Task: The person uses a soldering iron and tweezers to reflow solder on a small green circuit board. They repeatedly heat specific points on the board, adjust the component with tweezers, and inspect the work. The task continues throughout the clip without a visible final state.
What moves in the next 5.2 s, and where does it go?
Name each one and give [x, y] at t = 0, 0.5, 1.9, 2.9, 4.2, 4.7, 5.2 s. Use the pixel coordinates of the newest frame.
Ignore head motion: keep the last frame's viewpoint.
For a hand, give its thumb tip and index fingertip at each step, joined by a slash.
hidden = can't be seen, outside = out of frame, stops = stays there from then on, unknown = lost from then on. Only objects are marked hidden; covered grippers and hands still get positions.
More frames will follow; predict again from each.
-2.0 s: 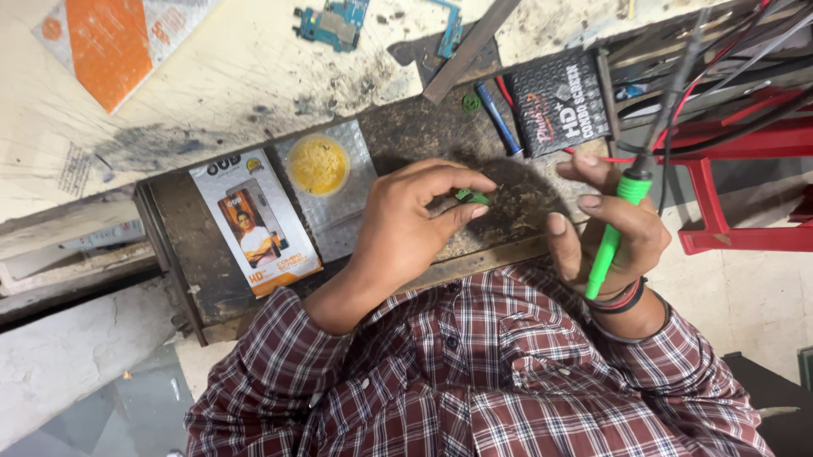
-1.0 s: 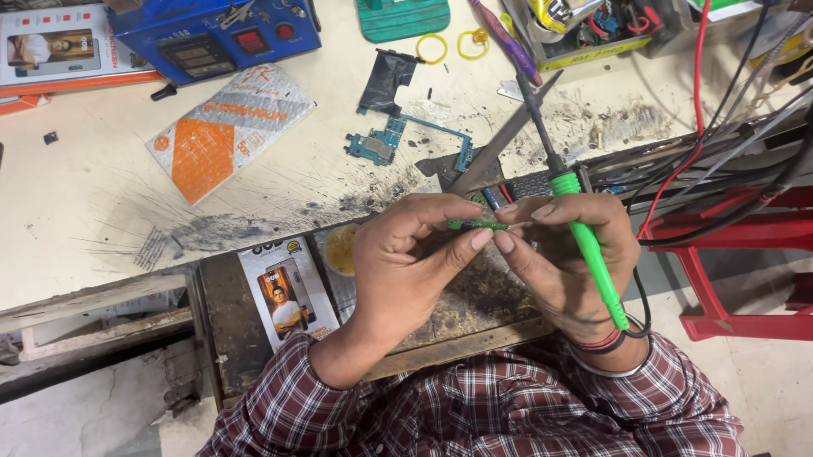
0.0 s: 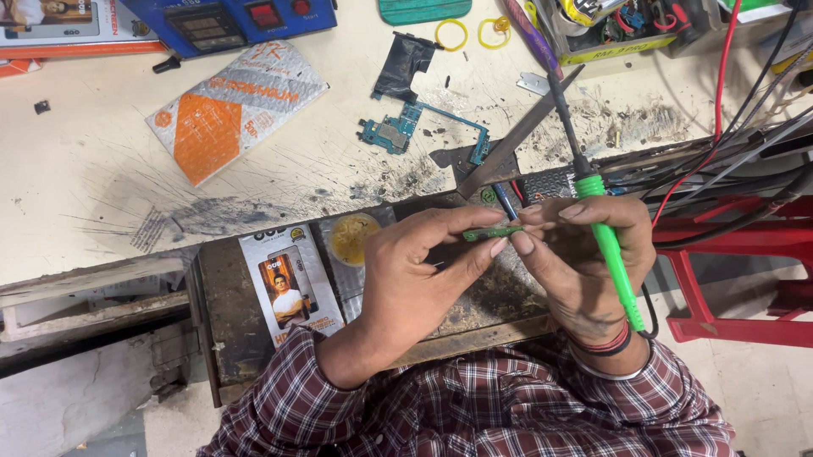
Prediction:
green-handled soldering iron: [591, 189] [589, 193] [585, 204] [514, 226] [578, 282] [527, 299] [519, 293]
small green circuit board: [492, 232] [495, 236] [513, 246] [425, 259] [437, 218] [431, 218] [430, 216]
left hand: [496, 245]/[495, 212] [500, 248]/[500, 220] [514, 266]/[513, 229] [407, 252]/[415, 239] [430, 234]/[428, 216] stops
right hand: [525, 240]/[576, 216] [526, 240]/[574, 221] [532, 257]/[573, 221] [486, 286]/[491, 263] [591, 310]/[592, 267] [522, 307]/[536, 290] [511, 303]/[520, 290]

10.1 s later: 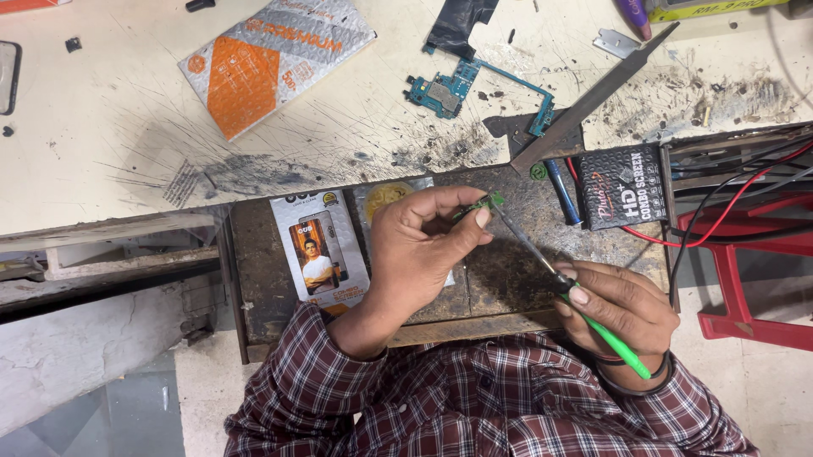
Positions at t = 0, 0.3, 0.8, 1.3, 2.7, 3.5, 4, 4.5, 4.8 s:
right hand: [554, 296]/[570, 288] [552, 298]/[568, 289] [554, 294]/[569, 285] [559, 295]/[573, 283] [568, 292]/[583, 277] [566, 290]/[581, 277] [568, 289]/[582, 276] [570, 291]/[584, 277] [573, 295]/[585, 279]

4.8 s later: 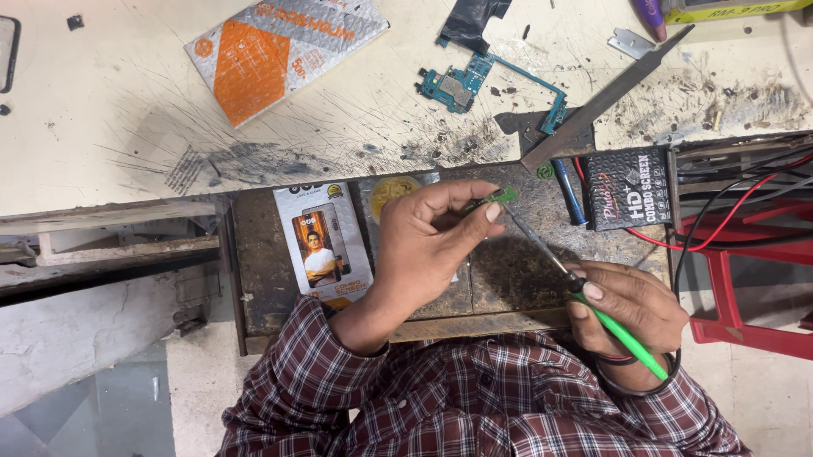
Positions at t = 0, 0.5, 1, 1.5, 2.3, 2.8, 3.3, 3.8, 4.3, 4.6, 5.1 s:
green-handled soldering iron: [579, 288] [578, 287] [576, 284] [576, 284] [582, 289] [614, 279] [618, 275] [648, 279] [650, 272] [653, 275] [669, 283]
small green circuit board: [497, 198] [487, 200] [492, 198] [494, 199] [496, 199] [512, 217] [513, 229] [546, 252] [542, 252] stops
left hand: [490, 212]/[492, 193] [487, 214]/[488, 191] [490, 212]/[493, 189] [492, 213]/[496, 191] [491, 214]/[495, 191] [506, 231]/[512, 208] [512, 238]/[520, 222] [512, 256]/[532, 250] [519, 258]/[538, 253] [515, 262]/[531, 255] [500, 267]/[523, 253]
right hand: [574, 299]/[586, 282] [573, 297]/[586, 282] [570, 294]/[584, 279] [570, 293]/[583, 278] [580, 299]/[595, 285] [610, 296]/[633, 272] [612, 295]/[637, 273] [641, 296]/[668, 277] [645, 286]/[667, 271] [650, 289]/[672, 274] [661, 297]/[685, 283]

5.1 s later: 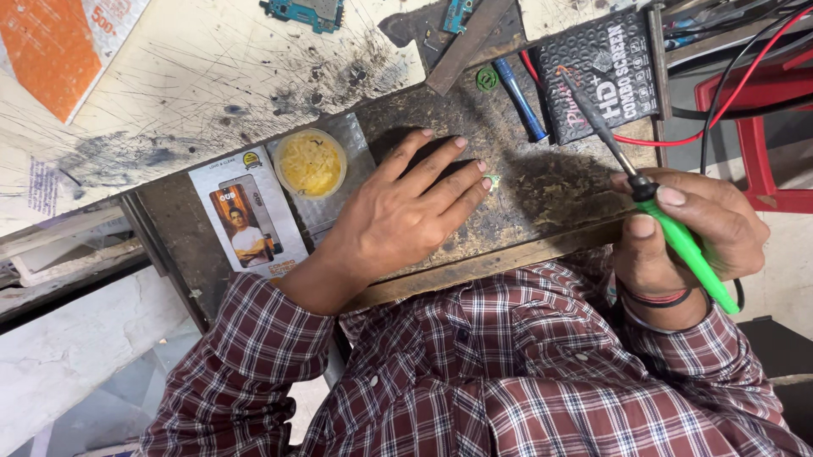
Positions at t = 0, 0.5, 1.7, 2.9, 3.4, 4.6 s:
green-handled soldering iron: [645, 196] [638, 193] [640, 206] [632, 208] [624, 210] [604, 223]
small green circuit board: [492, 182] [492, 181] [472, 181] stops
metal tweezers: hidden hidden hidden [371, 261] [409, 226] [421, 217]
left hand: [453, 206]/[477, 185] [451, 195]/[479, 179] [447, 170]/[454, 148] [402, 232]/[407, 227] [453, 213]/[458, 205] [453, 209]/[457, 200]
right hand: [636, 215]/[666, 192] [630, 210]/[660, 187] [635, 221]/[659, 201] [623, 225]/[652, 204] [611, 225]/[643, 207] [594, 231]/[612, 210]

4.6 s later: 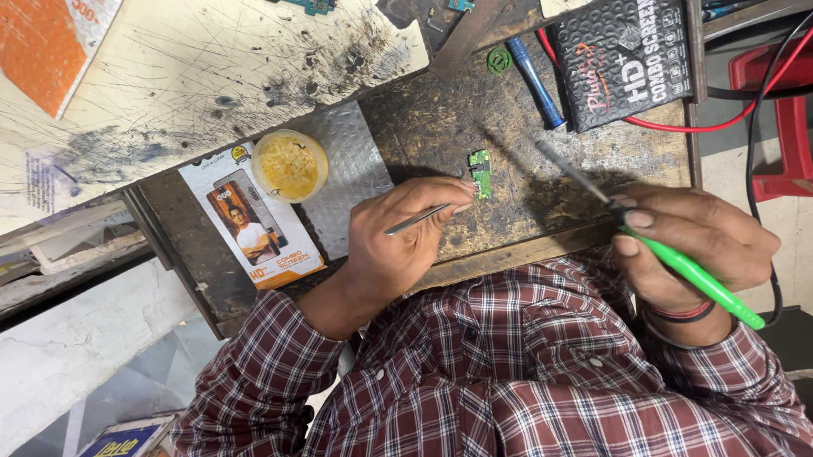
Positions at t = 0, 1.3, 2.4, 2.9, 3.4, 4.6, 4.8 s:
green-handled soldering iron: [625, 221] [596, 233] [588, 228] stops
right hand: [613, 230]/[635, 208] [599, 229]/[607, 214] [587, 222]/[594, 210] stops

